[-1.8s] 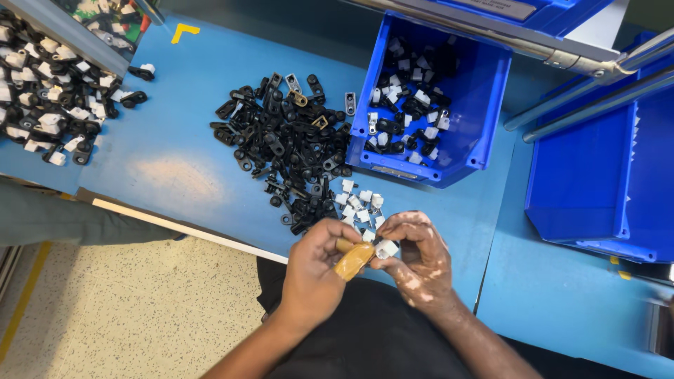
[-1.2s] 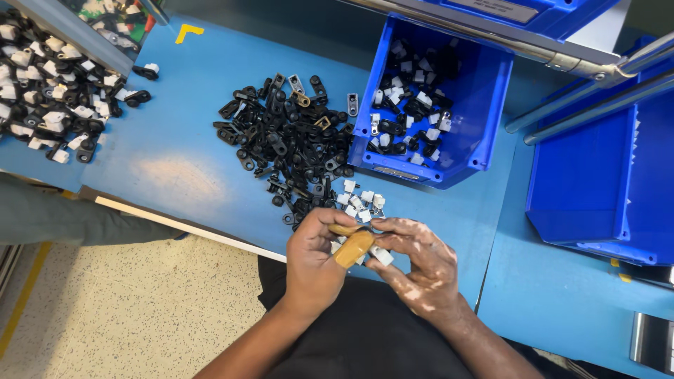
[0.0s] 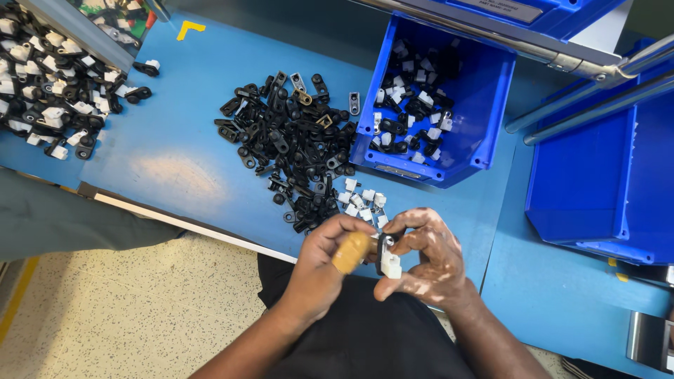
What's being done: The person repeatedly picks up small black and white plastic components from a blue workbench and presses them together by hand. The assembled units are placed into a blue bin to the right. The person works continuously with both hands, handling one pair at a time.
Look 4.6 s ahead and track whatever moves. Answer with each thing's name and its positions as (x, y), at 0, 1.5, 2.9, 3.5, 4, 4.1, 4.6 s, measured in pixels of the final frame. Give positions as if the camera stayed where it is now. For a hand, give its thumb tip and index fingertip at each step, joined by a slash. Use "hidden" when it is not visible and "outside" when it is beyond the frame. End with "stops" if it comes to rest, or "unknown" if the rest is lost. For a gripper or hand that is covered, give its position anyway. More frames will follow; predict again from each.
black plastic link: hidden (316, 200) (367, 240) (377, 248) (389, 243) (386, 243) (375, 221)
white plastic clip: hidden (406, 222) (376, 234) (392, 238) (411, 252) (416, 248) (390, 239)
left hand: (365, 244)/(370, 233) (296, 207)/(303, 186) (361, 250)/(361, 231) (364, 243)/(367, 223) (373, 246)/(364, 229) (367, 247)/(361, 232) (366, 240)/(358, 217)
right hand: (376, 297)/(396, 248) (401, 236)/(408, 218) (375, 245)/(378, 226) (383, 251)/(401, 228) (379, 262)/(395, 246) (387, 255)/(400, 238) (380, 257)/(388, 231)

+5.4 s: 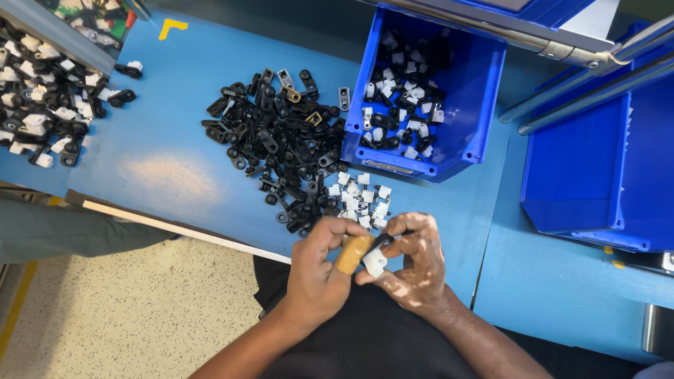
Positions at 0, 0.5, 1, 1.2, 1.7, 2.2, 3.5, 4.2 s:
black plastic link: hidden hidden (336, 213) (349, 232) (362, 251) (362, 265) (376, 258) (385, 231)
white plastic clip: hidden hidden (375, 254) (377, 289) (386, 246) (379, 261) (400, 248) (407, 237)
left hand: (360, 240)/(361, 226) (323, 218)/(324, 197) (330, 230)/(339, 204) (337, 240)/(345, 219) (352, 247)/(365, 242) (359, 250)/(368, 256) (368, 241)/(359, 231) (366, 253)/(358, 229)
right hand: (355, 279)/(386, 247) (372, 246)/(373, 223) (367, 276)/(367, 254) (384, 297)/(367, 283) (374, 261)/(383, 239) (387, 269)/(384, 261) (387, 262)/(403, 237) (388, 246)/(398, 230)

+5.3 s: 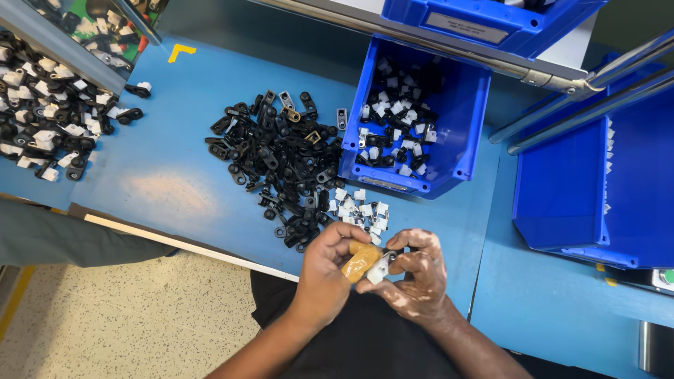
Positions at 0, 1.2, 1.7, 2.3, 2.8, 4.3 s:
black plastic link: hidden hidden hidden (357, 240) (359, 256) (355, 255)
white plastic clip: hidden hidden (375, 217) (369, 232) (371, 244) (366, 249)
left hand: (371, 259)/(368, 242) (317, 214)/(320, 198) (319, 218)/(317, 199) (347, 244)/(351, 226) (344, 249)/(355, 237) (352, 258)/(351, 234)
right hand: (360, 291)/(396, 273) (342, 212)/(346, 200) (378, 218)/(371, 213) (368, 242)/(370, 227) (374, 253)/(374, 240) (374, 254)/(370, 239)

